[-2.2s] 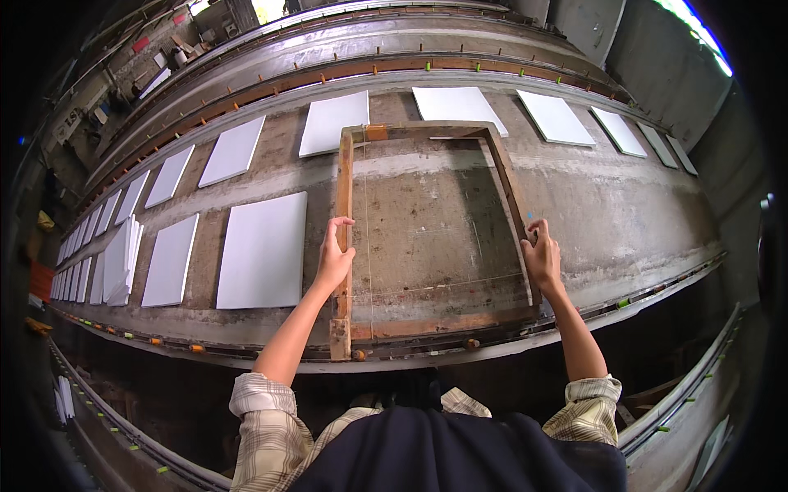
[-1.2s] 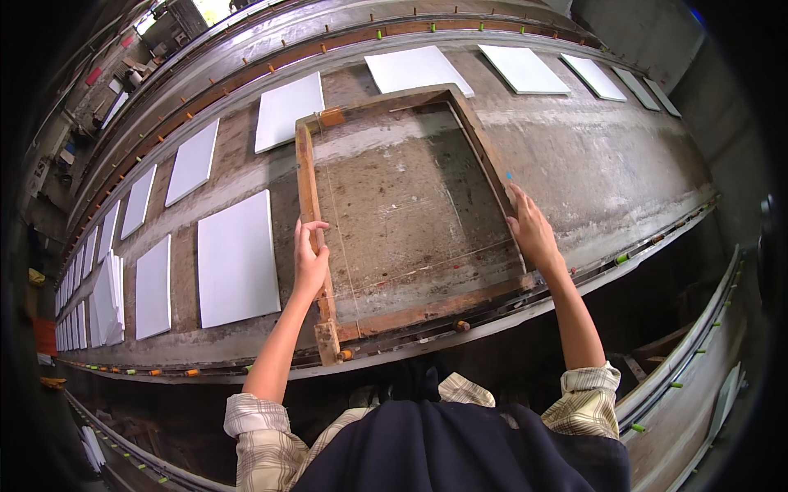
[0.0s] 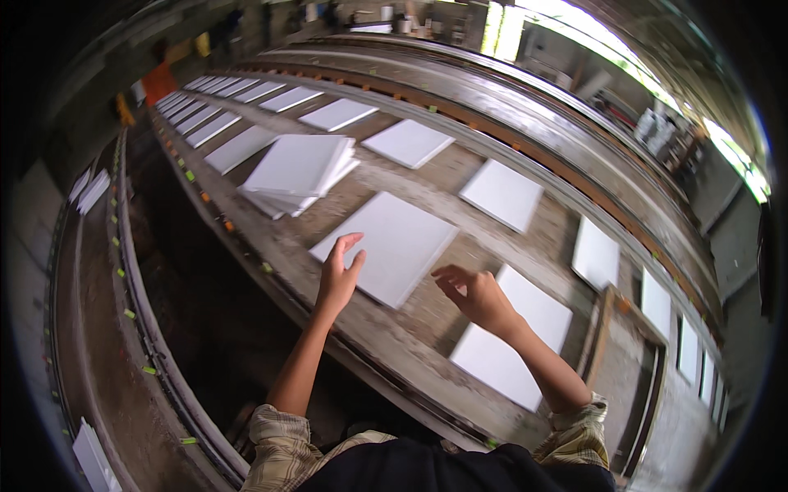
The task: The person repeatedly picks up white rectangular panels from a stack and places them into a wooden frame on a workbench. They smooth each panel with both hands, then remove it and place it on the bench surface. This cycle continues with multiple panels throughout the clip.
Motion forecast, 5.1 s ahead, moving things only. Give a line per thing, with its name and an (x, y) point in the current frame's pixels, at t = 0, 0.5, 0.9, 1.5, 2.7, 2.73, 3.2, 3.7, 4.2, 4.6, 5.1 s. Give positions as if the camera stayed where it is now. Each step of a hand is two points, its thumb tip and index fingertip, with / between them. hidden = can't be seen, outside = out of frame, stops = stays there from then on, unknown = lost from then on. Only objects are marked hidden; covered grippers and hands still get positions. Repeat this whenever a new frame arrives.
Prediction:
white rectangular panel: (297, 164) (297, 164) (295, 165) (342, 128) (620, 396) (617, 396) (611, 399) stops
left hand: (364, 254)/(361, 238) (287, 203)/(276, 191) (290, 208)/(278, 195) (297, 170)/(283, 157) (575, 382)/(582, 367) (577, 382)/(584, 367) (574, 389)/(572, 385) (573, 391)/(572, 389) (571, 392)/(571, 391) (572, 394)/(572, 392) (583, 421)/(585, 383)
right hand: (447, 286)/(439, 275) (330, 196)/(340, 188) (319, 186)/(343, 177) (389, 178)/(399, 162) (635, 411)/(643, 401) (633, 410)/(641, 400) (625, 404)/(632, 392) (615, 400)/(627, 392) (614, 401)/(626, 392) (613, 404)/(625, 395) (601, 413)/(614, 395)

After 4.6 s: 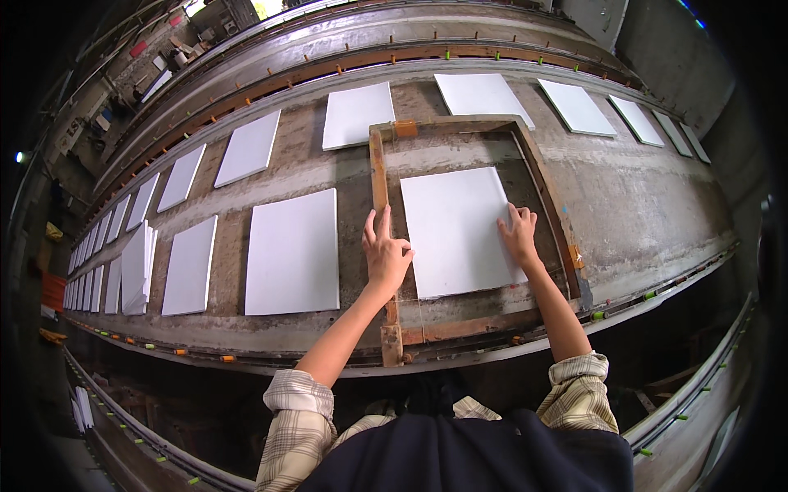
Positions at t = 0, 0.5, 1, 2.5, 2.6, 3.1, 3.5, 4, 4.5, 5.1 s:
wooden frame: (468, 228) (468, 228) (468, 228) (467, 222) (462, 221) (572, 197) (608, 204) (604, 206) (600, 212) (394, 192)
left hand: (410, 254)/(407, 252) (451, 270)/(417, 233) (449, 188)/(433, 166) (398, 255)/(378, 215) (391, 249)/(375, 210) (482, 214)/(479, 177) (541, 222)/(537, 193) (541, 230)/(540, 204) (541, 235)/(543, 214) (557, 235)/(551, 208)
right hand: (499, 222)/(508, 202) (475, 246)/(476, 216) (456, 184)/(453, 166) (557, 235)/(568, 207) (555, 230)/(566, 204) (620, 205)/(628, 182) (634, 215)/(641, 195) (636, 221)/(641, 198) (643, 232)/(648, 206) (640, 230)/(647, 203)

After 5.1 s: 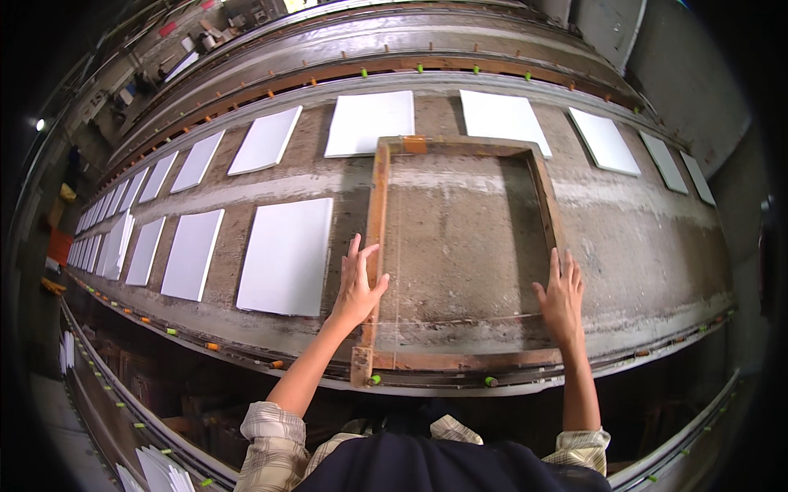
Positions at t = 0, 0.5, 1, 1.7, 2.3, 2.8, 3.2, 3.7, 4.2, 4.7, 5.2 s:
white rectangular panel: (117, 245) (117, 245) (117, 245) (117, 245) (117, 245) (117, 241) (109, 235) (167, 288) (237, 318) (334, 274) (491, 239)
left hand: (386, 276)/(376, 247) (212, 294)/(203, 277) (156, 317)/(147, 309) (138, 310)/(136, 306) (109, 273)/(106, 269) (118, 263)/(116, 261) (112, 262)/(114, 255) (161, 297)/(172, 279) (219, 307)/(236, 279) (290, 283)/(296, 234) (408, 259)/(409, 221)
right hand: (541, 286)/(559, 251) (289, 310)/(275, 292) (185, 309)/(176, 299) (161, 302)/(155, 302) (133, 252)/(134, 245) (133, 242)/(135, 229) (128, 251)/(129, 230) (204, 330)/(220, 331) (295, 383)/(308, 377) (419, 339)/(448, 328) (546, 279)/(564, 261)

